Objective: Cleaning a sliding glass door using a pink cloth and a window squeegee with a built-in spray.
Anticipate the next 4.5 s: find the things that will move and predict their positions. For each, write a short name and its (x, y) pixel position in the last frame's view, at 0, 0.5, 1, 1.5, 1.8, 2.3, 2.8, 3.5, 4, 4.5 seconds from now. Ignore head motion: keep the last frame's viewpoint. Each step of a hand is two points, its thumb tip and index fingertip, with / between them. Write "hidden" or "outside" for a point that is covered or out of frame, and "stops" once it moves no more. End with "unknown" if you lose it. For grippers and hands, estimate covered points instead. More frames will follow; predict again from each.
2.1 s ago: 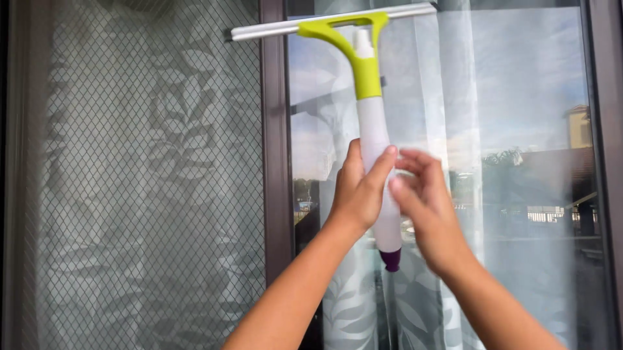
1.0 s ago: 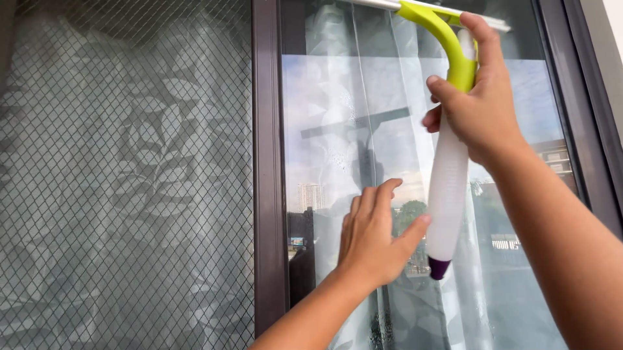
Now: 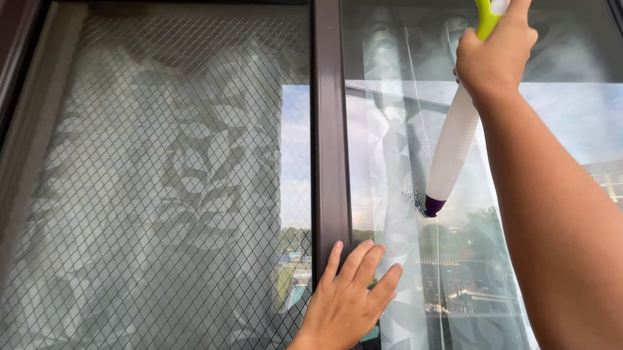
green and white spray squeegee: (474, 87) (505, 96) (566, 145) outside outside outside outside (558, 115) (531, 76) (496, 54)
left hand: (392, 297)/(396, 266) (393, 300)/(393, 272) (378, 294)/(392, 275) (403, 347)/(415, 329) outside (560, 316)/(564, 312) (604, 319)/(609, 305) (576, 209)/(521, 172) (464, 198)/(460, 174) (451, 258)/(435, 221)
right hand: (480, 39)/outside (510, 52)/(543, 26) (562, 95)/(579, 87) outside outside outside unknown

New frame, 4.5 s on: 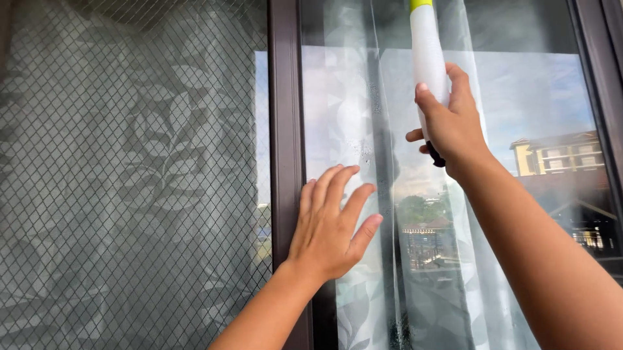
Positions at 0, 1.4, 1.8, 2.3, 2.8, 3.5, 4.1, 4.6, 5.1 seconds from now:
green and white spray squeegee: (424, 34) (376, 22) (370, 25) (371, 30) (371, 28) (377, 51) (383, 74) (385, 69) (390, 86)
left hand: (377, 214)/(368, 184) (354, 252)/(355, 223) (350, 247)/(356, 223) (350, 247)/(359, 226) (355, 260)/(362, 230) (368, 297)/(374, 256) (370, 338)/(376, 291) (376, 255)/(366, 206) (394, 180)/(372, 153)
right hand: (418, 87)/(443, 64) (365, 34)/(383, 8) (361, 36)/(373, 13) (362, 40)/(372, 23) (362, 45)/(378, 12) (368, 74)/(391, 33) (372, 104)/(401, 62) (374, 128)/(406, 86) (379, 149)/(414, 105)

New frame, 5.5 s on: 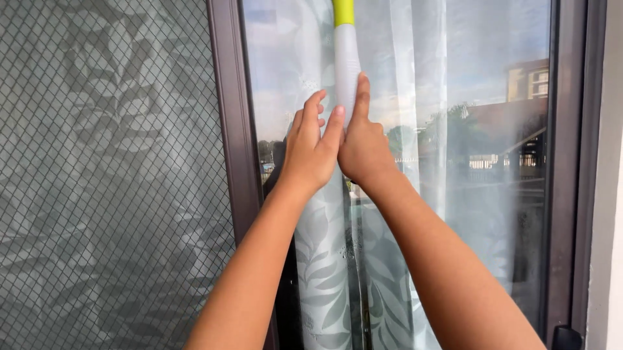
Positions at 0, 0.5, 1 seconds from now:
green and white spray squeegee: (346, 47) (344, 94) (351, 133)
left hand: (341, 109)/(323, 89) (356, 107)/(342, 105) (362, 145)/(353, 152)
right hand: (337, 122)/(370, 76) (334, 174)/(370, 129) (344, 217)/(380, 173)

